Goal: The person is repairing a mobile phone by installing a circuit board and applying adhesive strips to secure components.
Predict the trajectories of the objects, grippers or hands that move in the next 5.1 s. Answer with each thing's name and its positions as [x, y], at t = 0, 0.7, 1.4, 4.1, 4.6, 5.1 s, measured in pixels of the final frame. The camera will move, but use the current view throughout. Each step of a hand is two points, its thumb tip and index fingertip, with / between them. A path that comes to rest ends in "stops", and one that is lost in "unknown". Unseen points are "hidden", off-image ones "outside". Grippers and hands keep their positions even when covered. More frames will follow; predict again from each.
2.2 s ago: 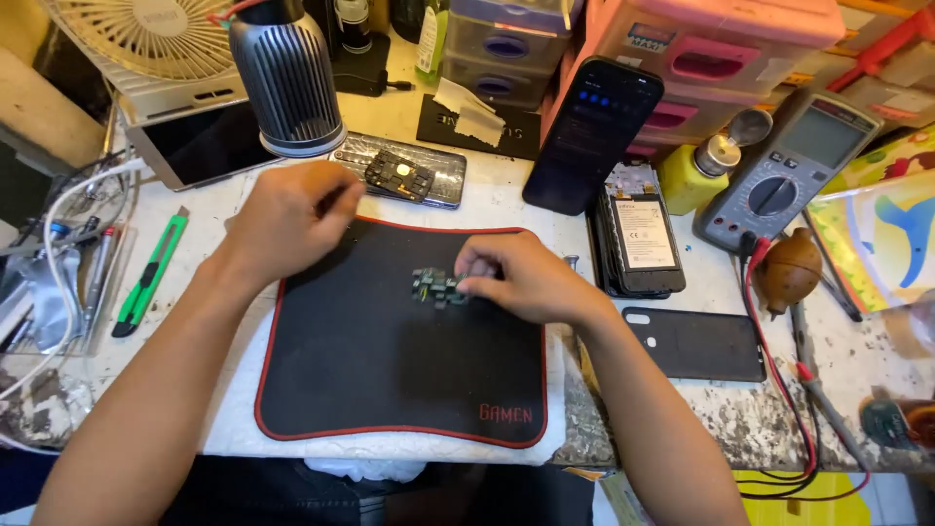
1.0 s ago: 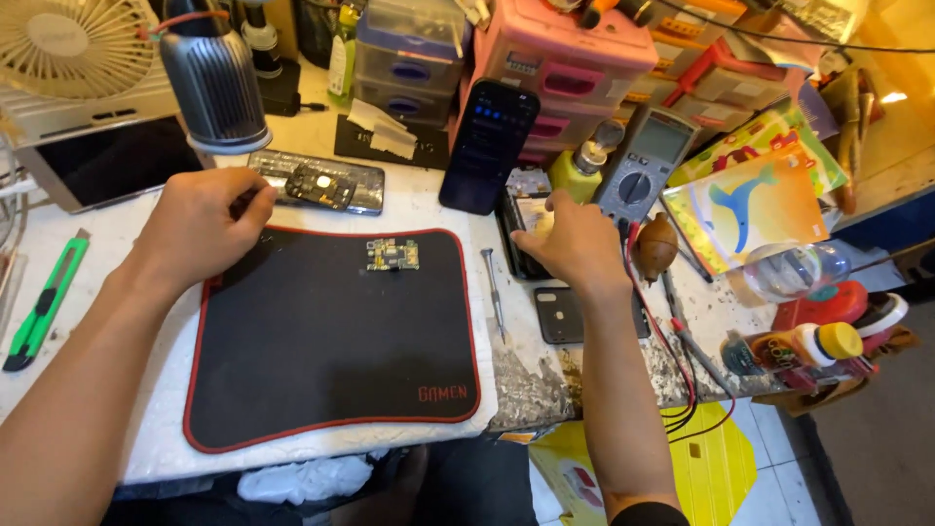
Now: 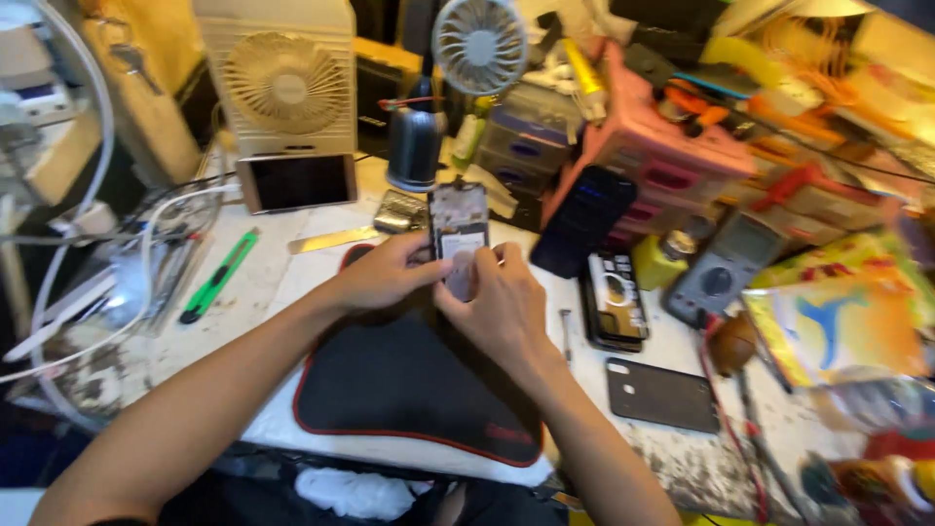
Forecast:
opened phone with exposed battery: [460, 241] [460, 253] [448, 282] [457, 208] [458, 241] [458, 273]
left hand: [455, 258]/[465, 254] [447, 260]/[463, 254] [385, 200]/[389, 207] [456, 246]/[473, 227] unknown
right hand: [439, 276]/[479, 285] [469, 271]/[467, 273] [462, 287]/[465, 302] unknown

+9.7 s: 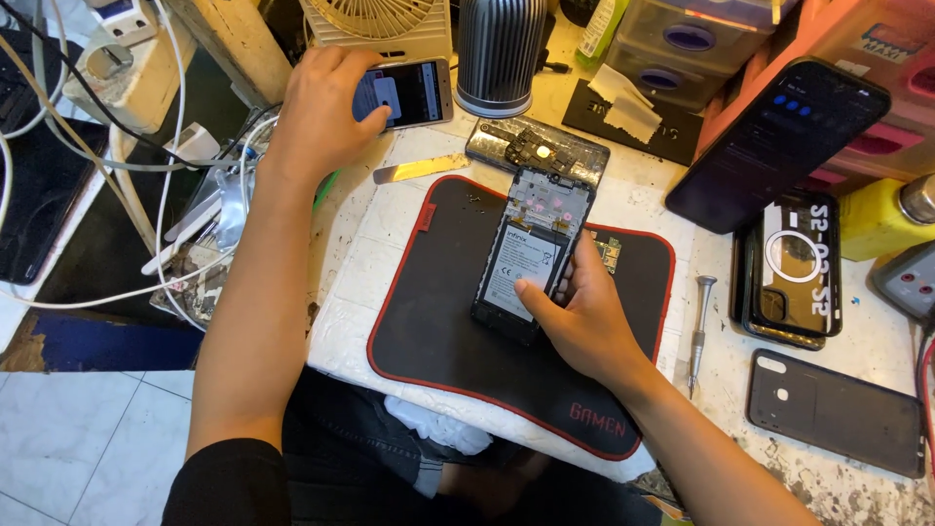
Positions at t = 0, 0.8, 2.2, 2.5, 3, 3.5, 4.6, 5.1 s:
opened phone with exposed battery: [533, 251] [578, 236] [564, 208] [562, 210] [560, 214] [566, 214] [528, 196] [478, 169]
left hand: [388, 109]/[376, 56] [516, 151]/[508, 179] [546, 210]/[552, 195] [544, 208]/[549, 194] [547, 207]/[549, 195] [556, 215]/[560, 200] [527, 182]/[534, 168] [502, 169]/[527, 152]
right hand: [519, 282]/[531, 230] [561, 262]/[588, 209] [585, 243]/[579, 205] [584, 244]/[576, 205] [590, 235]/[565, 221] [588, 239]/[580, 202] [577, 246]/[550, 212] [644, 206]/[627, 197]

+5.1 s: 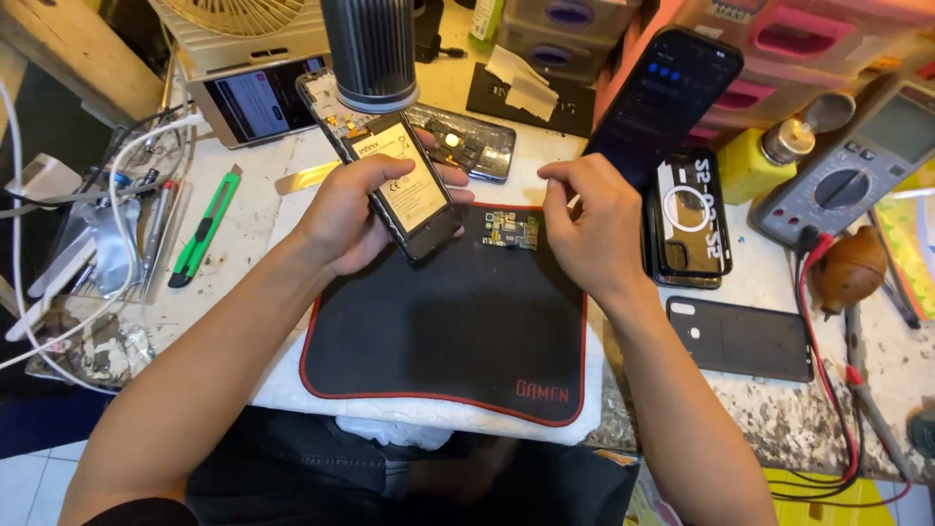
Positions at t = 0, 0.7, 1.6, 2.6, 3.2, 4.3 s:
opened phone with exposed battery: [387, 168] [233, 85] [249, 98] [394, 189] stops
flat metal pry tool: [310, 178] [310, 178] [399, 147] [524, 198] [528, 252] [490, 261]
left hand: [412, 165]/[435, 145] [205, 44]/[265, 37] [219, 63]/[287, 37] [406, 166]/[426, 161] [447, 186]/[412, 144] [422, 154]/[390, 161]
right hand: [555, 183]/[538, 177] [376, 226]/[373, 219] [433, 175]/[424, 163] [503, 216]/[487, 209] [487, 234]/[488, 223] [478, 248]/[478, 241]

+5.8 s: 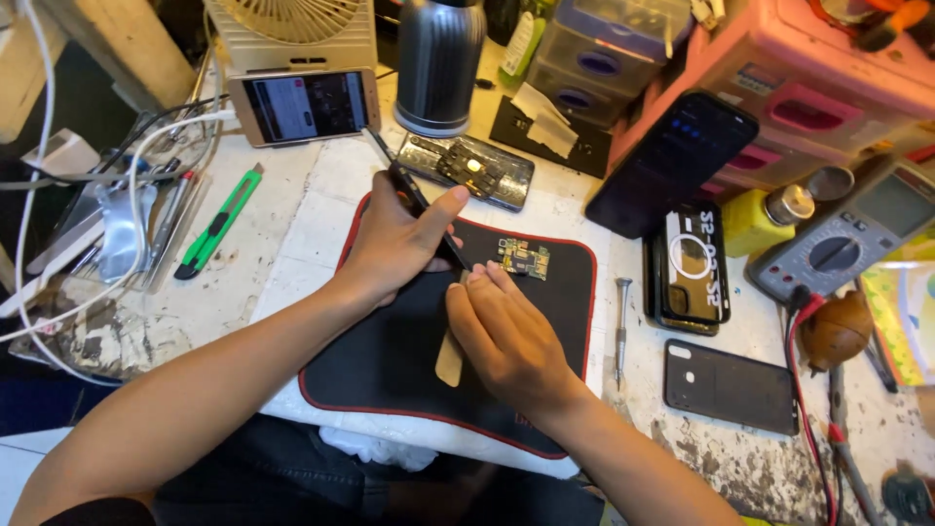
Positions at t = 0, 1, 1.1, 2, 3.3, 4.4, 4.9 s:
opened phone with exposed battery: [418, 200] [422, 210] [425, 207] [424, 199] [406, 177] [343, 135] [342, 137]
flat metal pry tool: [453, 351] [473, 333] [471, 331] [473, 347] [555, 242] [528, 239] [381, 246]
small black phone speaker module: hidden hidden hidden hidden [483, 240] [460, 226] [460, 226]
left hand: [472, 178]/[423, 189] [454, 197]/[439, 202] [456, 199]/[444, 205] [468, 187]/[420, 196] [447, 153]/[423, 162] [306, 79]/[372, 108] [295, 75]/[389, 112]
right hand: [454, 291]/[447, 286] [495, 279]/[489, 284] [494, 279]/[489, 284] [465, 296]/[464, 286] [524, 241]/[521, 236] [505, 259]/[511, 251] [419, 313]/[408, 300]

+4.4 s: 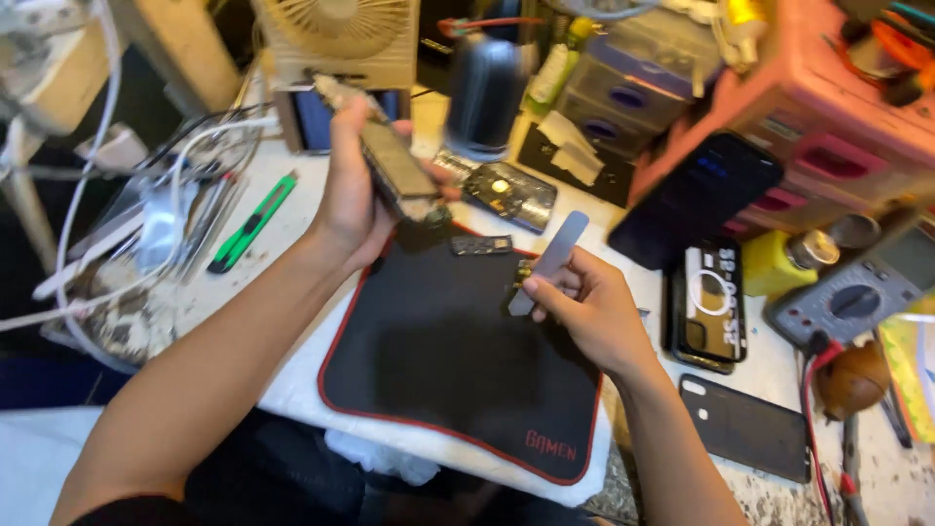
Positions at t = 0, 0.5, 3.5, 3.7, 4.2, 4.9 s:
opened phone with exposed battery: [383, 150] [384, 154] [529, 321] [533, 335] [539, 340] [539, 343]
flat metal pry tool: [549, 263] [404, 259] stops
left hand: [356, 98]/[410, 127] [348, 94]/[430, 133] [447, 226]/[446, 190] [420, 230]/[438, 206] [411, 206]/[418, 202] [410, 247]/[390, 234]
right hand: [527, 281]/[533, 273] [439, 328]/[429, 314] [534, 390]/[533, 312] [537, 380]/[552, 304] [534, 389]/[549, 309] [536, 388]/[548, 313]

